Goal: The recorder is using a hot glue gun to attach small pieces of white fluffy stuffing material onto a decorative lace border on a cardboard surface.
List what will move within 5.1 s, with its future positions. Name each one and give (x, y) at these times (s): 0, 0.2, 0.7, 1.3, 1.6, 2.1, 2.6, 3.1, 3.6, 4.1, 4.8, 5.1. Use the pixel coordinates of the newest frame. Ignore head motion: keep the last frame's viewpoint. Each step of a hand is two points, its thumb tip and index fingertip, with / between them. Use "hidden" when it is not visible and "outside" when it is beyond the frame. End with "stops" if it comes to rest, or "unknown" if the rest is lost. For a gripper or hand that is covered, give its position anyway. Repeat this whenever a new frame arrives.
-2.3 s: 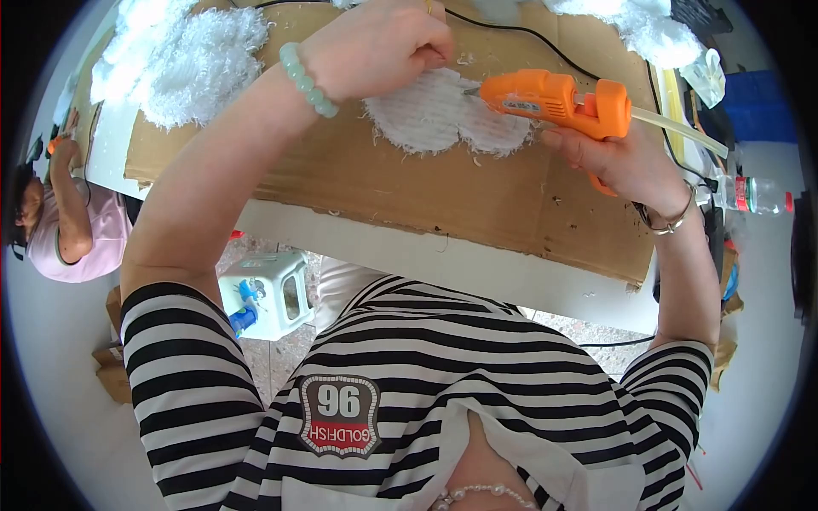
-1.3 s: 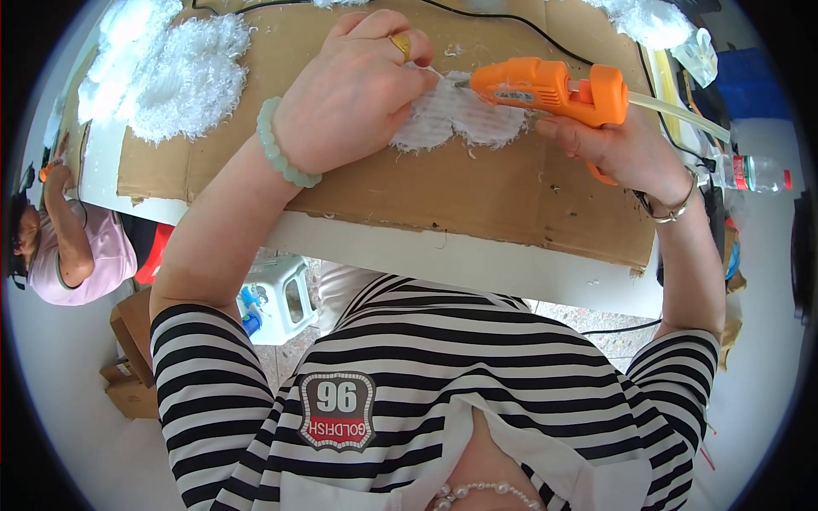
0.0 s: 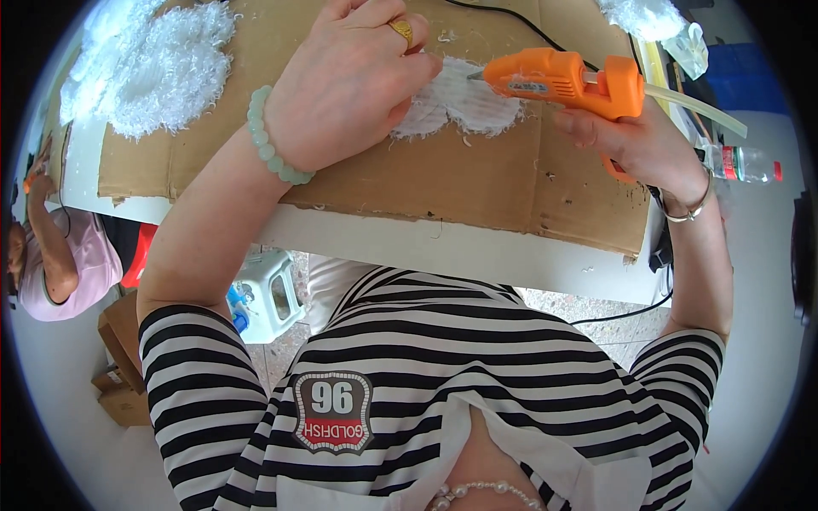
orange hot glue gun: (571, 80) (574, 80) (597, 88) (581, 78) (585, 79) (606, 89) (601, 88) (607, 93) (592, 83) (568, 68) (546, 58) (601, 75)
left hand: (401, 82)/(426, 66) (402, 92)/(423, 67) (397, 87)/(407, 69) (397, 85)/(407, 68) (400, 79)/(407, 65) (422, 69)/(425, 57) (397, 88)/(404, 71) (421, 64)/(425, 54) (381, 69)/(390, 58) (418, 63)/(424, 51) (403, 73)/(409, 60) (399, 72)/(408, 61)
right hand: (561, 118)/(561, 105) (558, 119)/(565, 109) (579, 127)/(590, 121) (568, 117)/(573, 110) (568, 120)/(577, 112) (588, 128)/(593, 120) (586, 128)/(592, 122) (588, 133)/(598, 127) (574, 122)/(584, 116) (548, 111)/(553, 99) (526, 99)/(534, 91) (581, 108)/(584, 115)

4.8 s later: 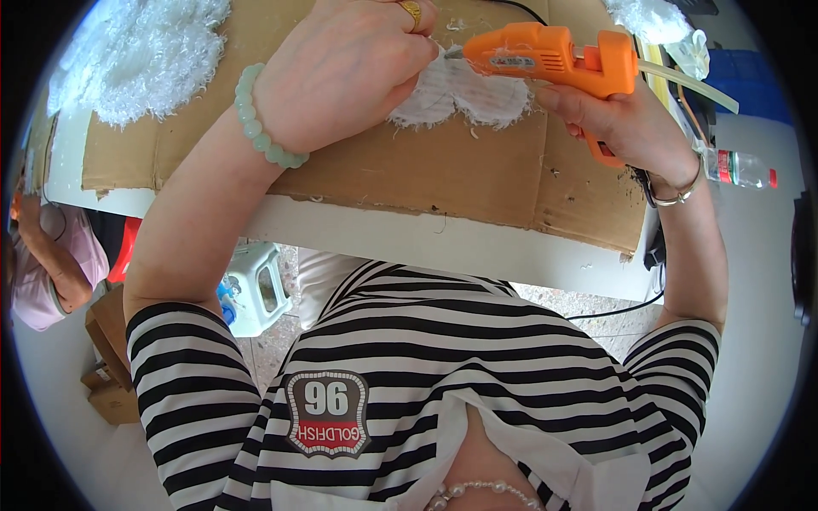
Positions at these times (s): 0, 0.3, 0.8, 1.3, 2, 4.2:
orange hot glue gun: (560, 56) (615, 78) (622, 104) (619, 75) (611, 71) (597, 57)
white fluffy-edged fabric piece: (452, 88) (452, 85) (473, 81) (456, 69) (464, 74) (485, 71)
left hand: (410, 61)/(417, 48) (406, 61)/(417, 49) (443, 42)/(478, 29) (402, 62)/(436, 50) (468, 19)/(503, 5) (458, 96)/(476, 81)
right hand: (539, 96)/(544, 89) (593, 110)/(593, 116) (608, 131)/(590, 128) (607, 76)/(566, 96) (595, 61)/(551, 60) (579, 28)/(558, 21)

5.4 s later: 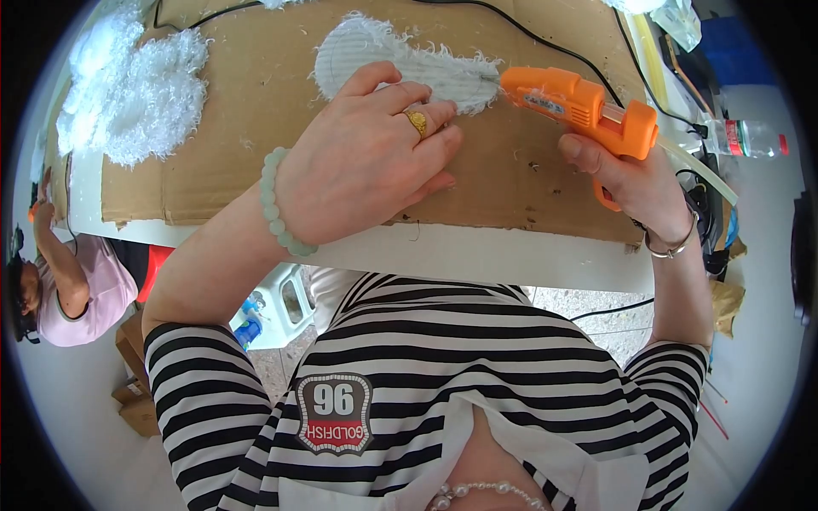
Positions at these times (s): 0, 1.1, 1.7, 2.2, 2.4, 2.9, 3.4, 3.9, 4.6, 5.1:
orange hot glue gun: (588, 107) (588, 100) (586, 110) (574, 111) (564, 107) (539, 95) (624, 55) (620, 74) (610, 74) (610, 74)
white fluffy-edged fabric piece: (404, 66) (403, 64) (404, 67) (404, 67) (401, 67) (402, 65) (408, 68) (484, 79) (439, 66) (455, 78)
left hand: (433, 175)/(440, 136) (438, 172)/(436, 141) (438, 172)/(434, 144) (434, 177)/(436, 145) (432, 179)/(438, 143) (428, 176)/(444, 142) (429, 171)/(434, 142) (483, 112)/(482, 89) (428, 65)/(445, 49) (435, 71)/(443, 67)
right hand: (562, 142)/(560, 122) (562, 132)/(564, 126) (556, 149)/(561, 137) (545, 155)/(554, 142) (536, 153)/(541, 131) (515, 140)/(526, 119) (602, 66)/(573, 73) (603, 53)/(573, 50) (588, 40)/(564, 48) (587, 39)/(563, 41)

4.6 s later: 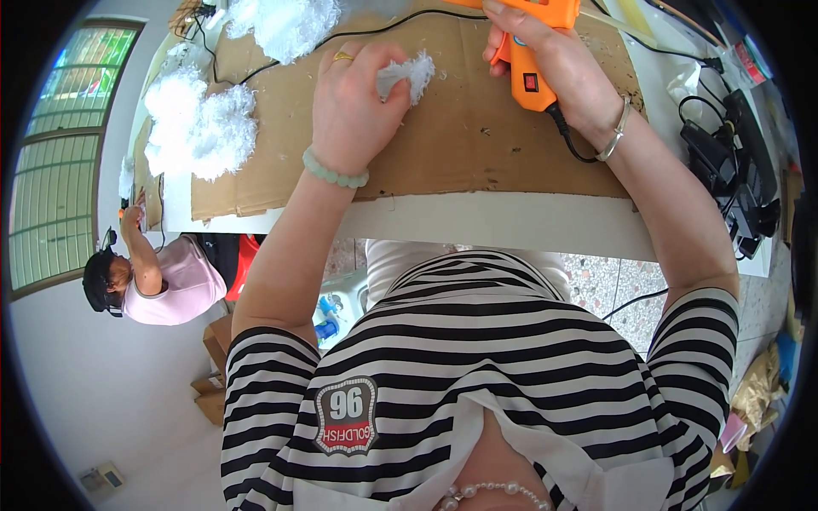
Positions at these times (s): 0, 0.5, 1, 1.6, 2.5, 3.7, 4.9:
orange hot glue gun: (532, 23) (531, 23) (529, 25) (528, 26) (530, 28) (454, 19) (441, 24)
left hand: (393, 78)/(400, 62) (395, 81)/(405, 76) (406, 103)/(392, 91) (386, 75)/(383, 71) (405, 83)/(398, 73) (396, 98)/(387, 77) (386, 86)/(378, 71)
right hand: (490, 3)/(477, 21) (486, 4)/(473, 16) (489, 6)/(480, 26) (487, 6)/(480, 28) (485, 9)/(479, 30) outside/(416, 28) (399, 12)/(393, 21)

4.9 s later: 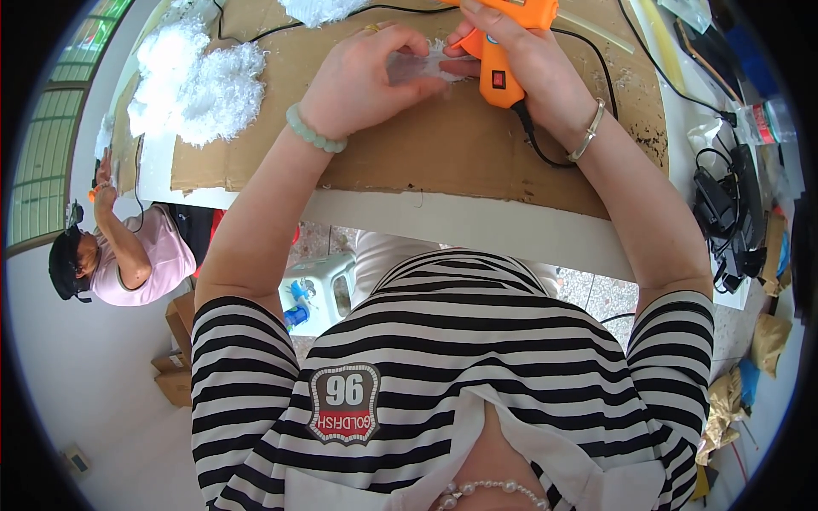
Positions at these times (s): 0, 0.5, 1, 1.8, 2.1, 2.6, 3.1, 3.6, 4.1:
orange hot glue gun: (505, 24) (512, 25) (511, 14) outside (454, 18) (435, 14) (428, 20) (428, 32) outside
white fluffy-edged fabric piece: (419, 65) (419, 62) (406, 71) (402, 81) stops
left hand: (425, 72)/(420, 54) (427, 67)/(424, 47) (386, 34)/(395, 36) (304, 79)/(307, 68) (338, 62)/(336, 52) (342, 54)/(340, 50) (347, 54)/(342, 53) (341, 55)/(342, 55) (357, 61)/(354, 58)
right hand: outside/(454, 7) (475, 0)/(458, 6) outside/(465, 13) outside/(491, 20) (438, 54)/(442, 50) (418, 44)/(433, 46) (412, 57)/(430, 54) (418, 69)/(434, 65) (467, 15)/(487, 42)

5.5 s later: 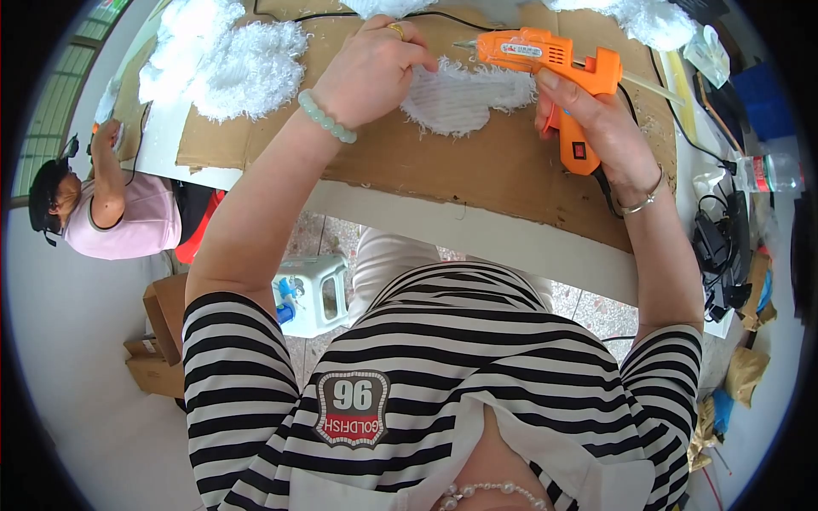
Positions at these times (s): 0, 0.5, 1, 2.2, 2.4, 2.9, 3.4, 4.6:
orange hot glue gun: (559, 59) (559, 61) (529, 78) (501, 86) (496, 89) (508, 99) (509, 96) (523, 109)
left hand: (400, 60)/(427, 66) (397, 56)/(424, 62) (352, 77)/(371, 71) (406, 81)/(410, 71) (404, 84)/(414, 73) (415, 86)/(420, 78) (399, 110)/(396, 99) (414, 105)/(411, 98)
right hand: (545, 72)/(541, 96) (544, 77)/(537, 95) (512, 105)/(512, 116) (481, 115)/(497, 125) (478, 116)/(494, 126) (490, 128)/(502, 136) (494, 127)/(504, 133) (504, 145)/(515, 140)

